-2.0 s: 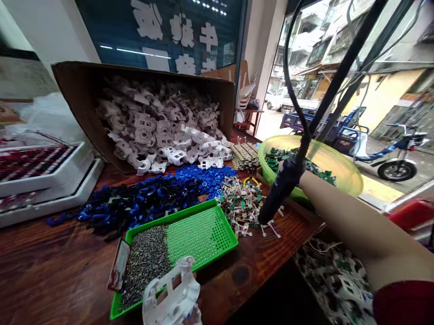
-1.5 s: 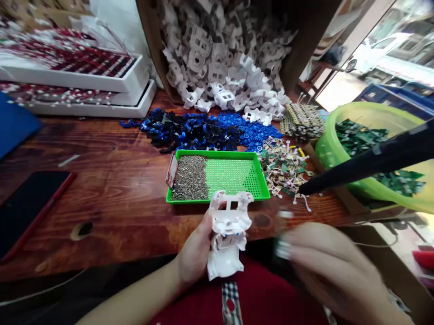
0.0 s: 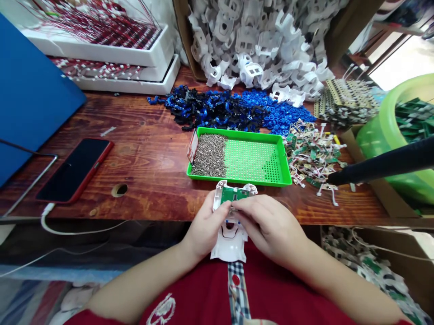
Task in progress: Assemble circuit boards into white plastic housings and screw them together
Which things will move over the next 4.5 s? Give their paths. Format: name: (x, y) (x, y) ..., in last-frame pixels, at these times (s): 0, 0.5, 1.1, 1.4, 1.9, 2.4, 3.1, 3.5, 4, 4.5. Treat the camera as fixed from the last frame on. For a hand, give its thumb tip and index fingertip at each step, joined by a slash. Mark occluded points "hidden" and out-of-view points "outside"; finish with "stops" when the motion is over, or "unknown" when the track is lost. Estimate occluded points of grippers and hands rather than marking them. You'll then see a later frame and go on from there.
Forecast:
white plastic housing: (231, 224) (237, 227) (235, 228) (232, 222) (214, 213) (212, 222) (211, 230) (214, 228) (223, 214) (225, 210)
large green circuit board: (235, 194) (240, 204) (238, 206) (234, 202) (219, 187) (215, 195) (214, 202) (216, 200) (218, 191) (218, 189)
left hand: (231, 201)/(232, 191) (235, 207)/(233, 193) (234, 208)/(233, 194) (238, 211)/(230, 189) (220, 198)/(221, 185) (203, 222)/(219, 195) (205, 250)/(223, 208) (210, 246)/(221, 204) (237, 241)/(220, 183) (238, 237)/(223, 182)
right hand: (243, 219)/(234, 209) (253, 209)/(248, 193) (251, 209)/(247, 195) (248, 205)/(243, 190) (258, 133)/(257, 131) (264, 119)/(272, 116) (268, 127)/(273, 123) (258, 121)/(262, 116) (236, 230)/(234, 212) (244, 236)/(234, 218)

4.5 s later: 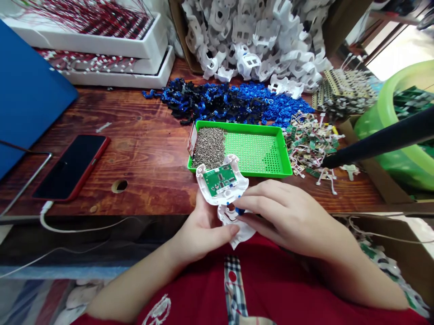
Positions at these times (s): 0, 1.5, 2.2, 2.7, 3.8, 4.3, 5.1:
white plastic housing: (228, 200) (219, 197) (235, 191) (255, 170) (242, 172) stops
large green circuit board: (220, 180) (218, 177) (232, 171) (242, 156) (231, 159) (235, 159) (235, 159)
small blue plastic button: (239, 209) (224, 204) (237, 196) (258, 176) (246, 178) (242, 176) (242, 176)
narrow green circuit board with wire: hidden hidden hidden hidden (305, 179) (296, 176) (261, 211)
left hand: (242, 225)/(224, 173) (235, 209)/(222, 182) (249, 201)/(243, 185) (259, 183)/(260, 174) (244, 189)/(242, 177) (220, 168)/(242, 176) (255, 213)/(256, 205)
right hand: (248, 224)/(237, 207) (237, 224)/(229, 210) (302, 185)/(302, 177) (288, 173)/(298, 157) (301, 180)/(299, 168) (298, 186)/(294, 175) (268, 217)/(263, 204)

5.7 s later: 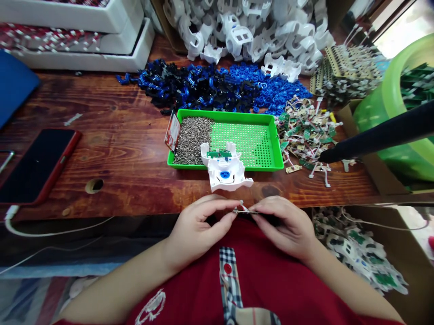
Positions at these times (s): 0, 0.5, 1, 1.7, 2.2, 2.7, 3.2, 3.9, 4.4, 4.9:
narrow green circuit board with wire: (244, 211) (239, 209) (235, 206) (241, 217) (250, 215) (293, 194) (253, 219) (245, 215) (241, 215) (231, 205)
black plastic bracket: hidden hidden hidden hidden hidden (243, 285) (246, 227) (245, 222) (241, 225) (231, 213)
left hand: (233, 217)/(241, 203) (229, 213)/(237, 204) (224, 212)/(232, 206) (202, 95)/(203, 98) (212, 96)/(206, 95) (232, 301)/(245, 280) (243, 231)/(239, 218) (243, 228)/(239, 216) (238, 223)/(235, 217) (226, 206)/(229, 201)
right hand: (258, 219)/(255, 208) (250, 216)/(247, 207) (249, 215)/(244, 206) (257, 217)/(249, 218) (264, 220)/(262, 216) (303, 204)/(306, 193) (267, 228)/(262, 221) (259, 225)/(252, 215) (256, 226)/(248, 217) (245, 218)/(237, 208)

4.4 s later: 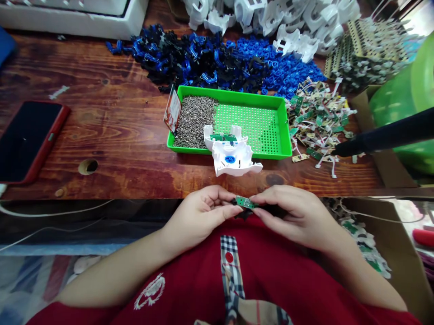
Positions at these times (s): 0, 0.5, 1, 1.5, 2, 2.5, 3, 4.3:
white plastic housing: (229, 152) (229, 152) (229, 152) (229, 152) (229, 152) (226, 154) (229, 164) (230, 170)
large green circuit board: (223, 137) (223, 137) (223, 137) (223, 137) (223, 137) (222, 139) (225, 141) (229, 147)
narrow green circuit board with wire: (245, 202) (234, 192) (231, 191) (232, 192) (290, 194) (231, 108) (236, 173) (229, 184)
black plastic bracket: (245, 211) (234, 200) (230, 200) (233, 201) (290, 207) (236, 118) (237, 185) (231, 189)
left hand: (242, 209)/(238, 203) (229, 193)/(232, 188) (228, 191)/(226, 189) (229, 191)/(226, 189) (215, 192)/(218, 195) (235, 167)/(245, 158) (237, 194)/(238, 154) (231, 190)/(238, 170)
right hand: (260, 213)/(252, 204) (248, 205)/(240, 195) (243, 211)/(238, 192) (238, 216)/(239, 193) (291, 214)/(298, 187) (242, 132)/(242, 104) (247, 194)/(244, 167) (244, 197)/(239, 181)

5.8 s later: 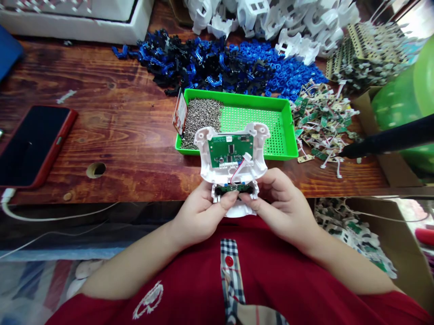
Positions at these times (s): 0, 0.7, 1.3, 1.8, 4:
white plastic housing: (234, 172) (235, 176) (239, 176) (241, 169) (238, 195)
large green circuit board: (231, 150) (233, 160) (239, 156) (240, 146) (238, 173)
narrow green circuit board with wire: (234, 188) (239, 192) (240, 191) (239, 182) (237, 202)
black plastic bracket: (235, 193) (240, 195) (240, 195) (240, 188) (239, 207)
black electric screwdriver: (397, 139) (397, 139) (397, 139) (397, 139) (426, 124)
left hand: (239, 194)/(242, 175) (235, 203)/(238, 183) (243, 197)/(246, 178) (246, 190)/(245, 172) (251, 211)/(254, 199)
right hand: (247, 201)/(249, 188) (254, 202)/(246, 191) (253, 201)/(246, 182) (254, 192)/(251, 185) outside

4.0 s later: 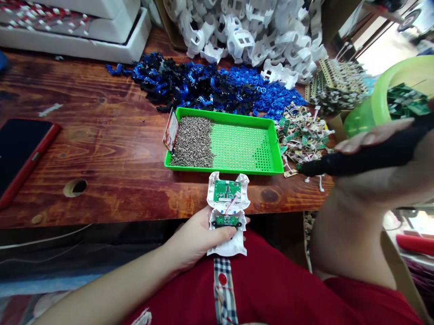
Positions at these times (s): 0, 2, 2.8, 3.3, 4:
black electric screwdriver: (380, 153) hidden (396, 160) (365, 179) (365, 136)
left hand: (241, 230)/(244, 217) (246, 219)/(234, 206) (244, 225)/(237, 205) (242, 225)/(236, 202) (242, 240)/(239, 212)

